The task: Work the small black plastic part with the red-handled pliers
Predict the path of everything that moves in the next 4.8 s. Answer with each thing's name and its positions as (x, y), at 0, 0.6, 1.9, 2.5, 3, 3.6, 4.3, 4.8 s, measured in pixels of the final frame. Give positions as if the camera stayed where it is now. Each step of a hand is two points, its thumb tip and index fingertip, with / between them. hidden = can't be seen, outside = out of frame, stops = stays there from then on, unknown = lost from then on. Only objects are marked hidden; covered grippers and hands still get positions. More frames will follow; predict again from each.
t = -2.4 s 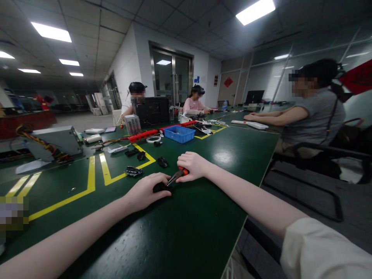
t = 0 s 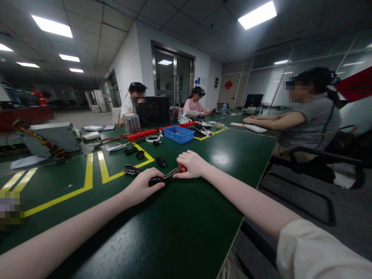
red-handled pliers: (178, 170) (179, 170) (179, 168) (179, 168) (179, 168) (179, 166) (181, 163) (182, 160)
right hand: (174, 177)/(181, 166) (174, 178)/(182, 168) (178, 173)/(182, 167) (178, 173)/(182, 168) (177, 173)/(181, 169) (175, 173)/(179, 165) (180, 170)/(180, 161) (181, 165)/(182, 154)

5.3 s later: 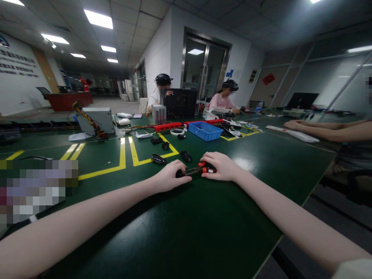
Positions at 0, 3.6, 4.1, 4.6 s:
red-handled pliers: (203, 168) (207, 170) (205, 169) (211, 166)
right hand: (202, 175)/(201, 162) (229, 185)/(223, 177) (208, 173)/(201, 158) (213, 171)/(213, 159)

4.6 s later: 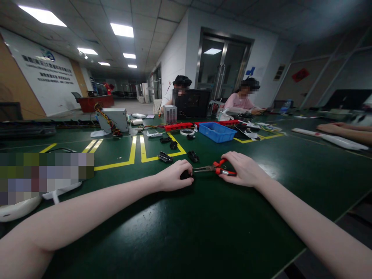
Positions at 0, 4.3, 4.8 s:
red-handled pliers: (218, 168) (211, 171) (211, 171)

